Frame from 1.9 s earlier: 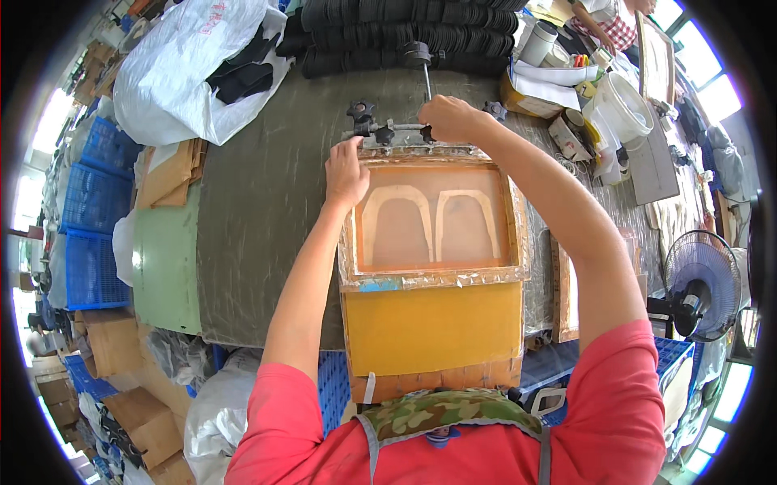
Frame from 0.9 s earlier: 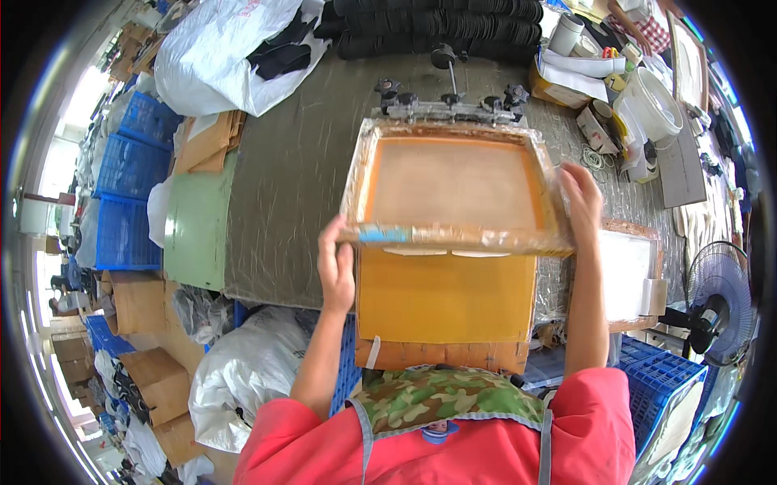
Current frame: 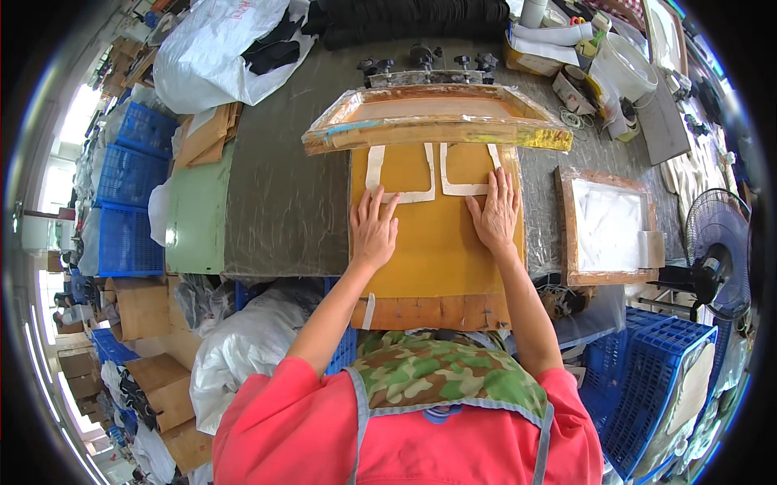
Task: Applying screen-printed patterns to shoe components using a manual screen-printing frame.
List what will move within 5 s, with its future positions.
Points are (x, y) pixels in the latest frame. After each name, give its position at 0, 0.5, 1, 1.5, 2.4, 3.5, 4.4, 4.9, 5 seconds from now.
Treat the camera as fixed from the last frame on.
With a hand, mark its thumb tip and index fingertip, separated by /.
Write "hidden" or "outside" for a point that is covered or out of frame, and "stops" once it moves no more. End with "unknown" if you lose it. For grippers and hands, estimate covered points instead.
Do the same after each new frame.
roll of white tape: hidden hidden hidden hidden hidden hidden (628, 123) (646, 115) (654, 112)
left hand: (394, 219)/(396, 195) (375, 215)/(374, 210) (364, 222)/(363, 226) (342, 223)/(340, 226) (333, 320)/(337, 312) (325, 318)/(329, 311) (433, 260)/(438, 257) (439, 245)/(446, 245) (433, 249)/(439, 249)
right hand: (471, 199)/(494, 173) (536, 230)/(559, 217) (568, 232)/(584, 221) (609, 154)/(606, 147) (643, 134)/(642, 127) (603, 217)/(600, 212) (628, 130)/(625, 123) (643, 129)/(645, 126) (652, 125)/(652, 123)

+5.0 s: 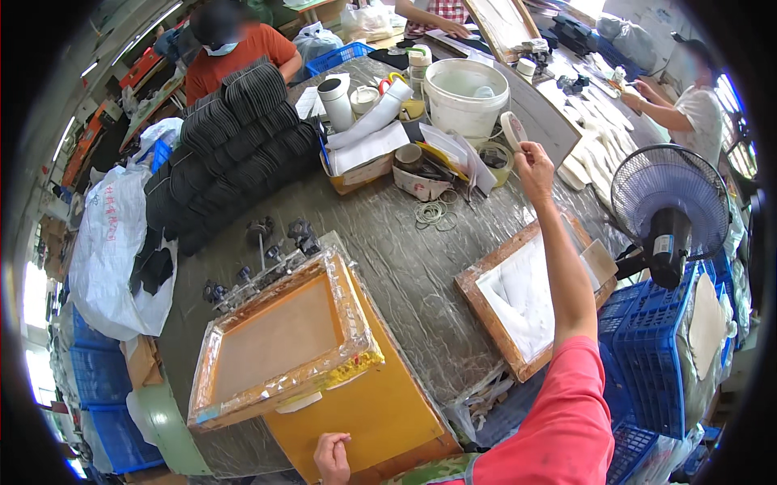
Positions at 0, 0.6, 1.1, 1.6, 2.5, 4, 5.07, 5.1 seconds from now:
roll of white tape: (515, 133) (415, 399) (345, 443) (326, 441) (355, 447) (364, 463) (337, 441) (336, 441)
left hand: (340, 443)/(346, 439) (364, 425)/(369, 415) (329, 440)/(331, 427) (323, 438)/(330, 427) (335, 454)/(337, 451) (353, 471)/(361, 468) (352, 460)/(349, 441) (348, 460)/(345, 442)
right hand: (519, 153)/(518, 148) (446, 396)/(438, 402) (367, 452)/(360, 444) (342, 464)/(335, 455) (357, 462)/(353, 457) (386, 449)/(377, 453) (363, 458)/(363, 454) (359, 457)/(360, 452)

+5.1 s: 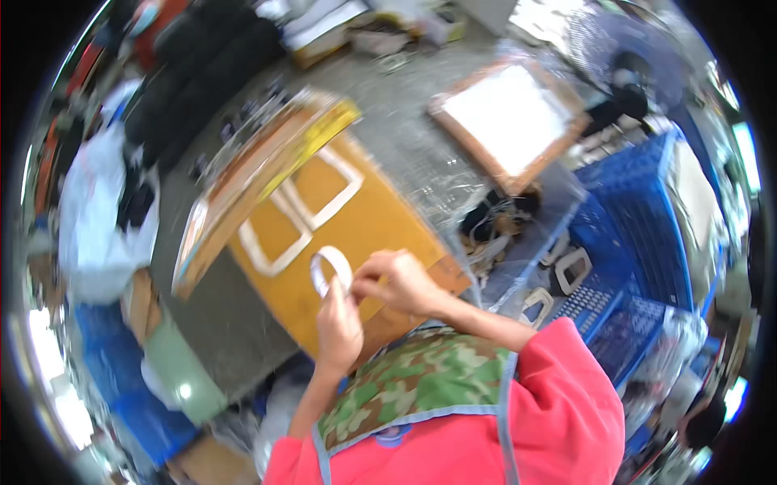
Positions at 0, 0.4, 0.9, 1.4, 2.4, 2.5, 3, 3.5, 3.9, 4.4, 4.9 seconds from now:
roll of white tape: (331, 273) (340, 274) (345, 284) (353, 279) (348, 261) (347, 263) (359, 256) (376, 286) (400, 278) (381, 286) (375, 297)
left hand: (349, 297)/(342, 275) (360, 296)/(354, 272) (347, 295)/(350, 275) (349, 287)/(348, 287) (342, 283)/(331, 278) (341, 284)/(332, 280) (348, 298)/(350, 287) (358, 310)/(355, 304) (369, 315)/(366, 299) (365, 315)/(359, 300) (353, 315)/(346, 296)
right hand: (360, 286)/(360, 281) (362, 286)/(374, 283) (361, 277)/(362, 282) (378, 275)/(389, 295) (361, 261)/(346, 254) (356, 268)/(343, 259) (352, 280)/(341, 259) (380, 305)/(376, 299) (405, 266)/(405, 281) (380, 298)/(382, 294) (364, 306)/(361, 302)

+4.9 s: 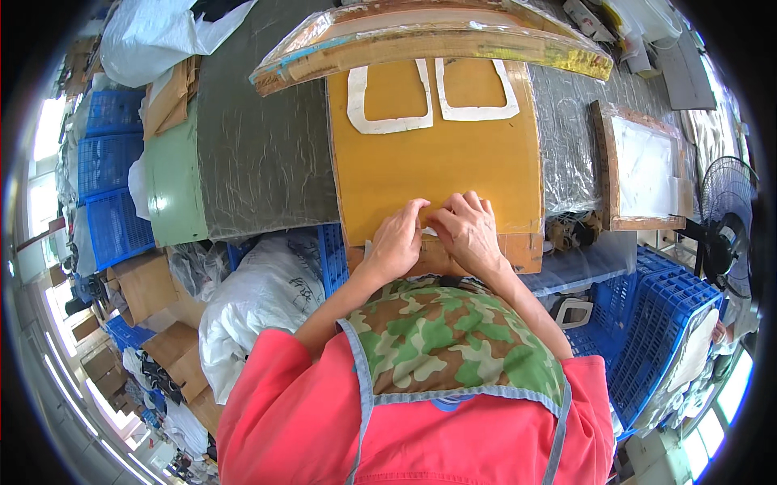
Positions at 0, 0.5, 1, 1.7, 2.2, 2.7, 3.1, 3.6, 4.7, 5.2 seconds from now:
small scrap of white tape: hidden hidden hidden (441, 185) (492, 202) (573, 227) (571, 221) (568, 214) hidden hidden
left hand: (417, 227)/(424, 204) (405, 231)/(417, 195) (366, 214)/(358, 179) (428, 205)/(436, 164) (469, 218)/(496, 192) (436, 194)/(463, 159) (422, 203)/(437, 163) (369, 178)/(374, 145) (404, 183)/(420, 149) (405, 192)/(425, 157)
right hand: (438, 226)/(438, 220) (417, 231)/(419, 223) (416, 227)/(424, 223) (444, 203)/(438, 201) (496, 212)/(487, 213) (577, 228)/(570, 231) (568, 181)/(565, 171) (570, 212)/(563, 215) (576, 177)/(566, 167) (578, 211)/(570, 212)

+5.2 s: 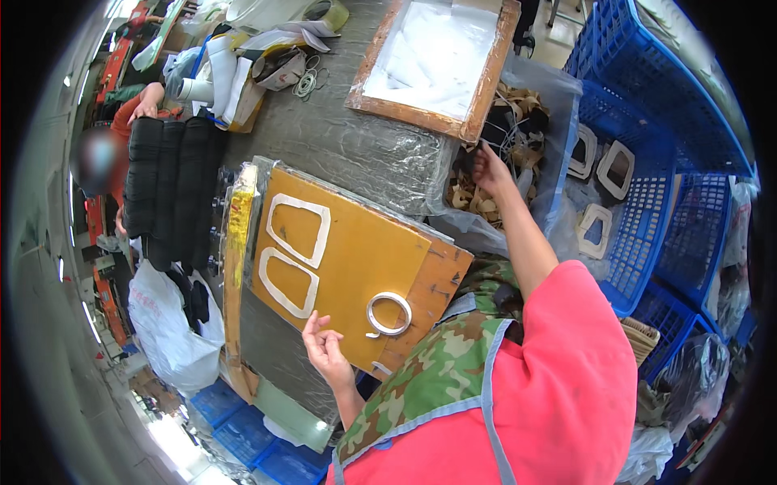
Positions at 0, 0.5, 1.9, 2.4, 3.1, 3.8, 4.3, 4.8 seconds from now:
hinged wooden printing screen with orange mesh: (238, 261) (238, 261) (293, 246) stops
left hand: (331, 335)/(314, 312) (325, 340)/(312, 326) (349, 305)/(345, 301) (367, 311)/(364, 307) (363, 310)/(352, 304) (353, 333)/(341, 318) (351, 325)/(335, 309) (360, 303)/(346, 297)
right hand: (481, 142)/(478, 153) (448, 198)/(455, 193) (352, 209)/(344, 191) (353, 211)/(346, 188) (350, 211)/(343, 188) (357, 205)/(346, 194) (349, 204)/(340, 194) (355, 205)/(350, 192)

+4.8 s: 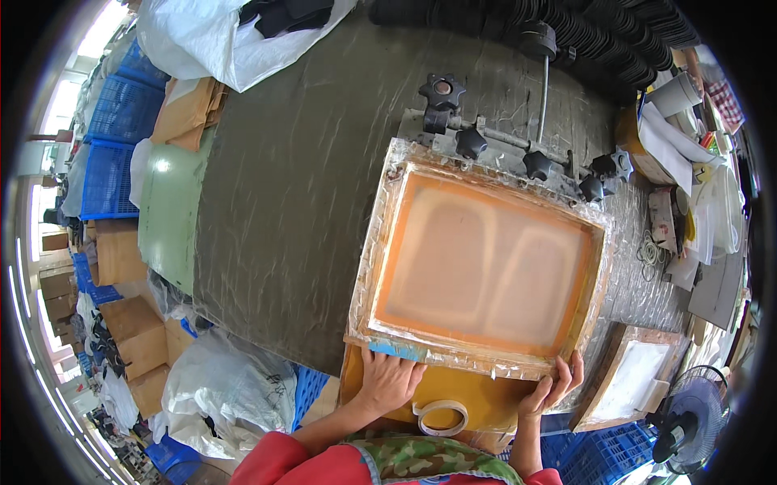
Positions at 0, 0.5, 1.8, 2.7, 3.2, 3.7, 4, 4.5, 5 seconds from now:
hinged wooden printing screen with orange mesh: (483, 263) (484, 262) (479, 264) (506, 272) (522, 285) stops
left hand: (423, 369)/(420, 343) (422, 366)/(417, 336) (419, 362)/(412, 339) (411, 343)/(402, 313) (410, 337)/(396, 308) (409, 336)/(396, 304) (408, 335)/(397, 306) stops
right hand: (551, 378)/(560, 360) (551, 377)/(558, 360) (549, 376)/(555, 358) (540, 364)/(553, 352) stops

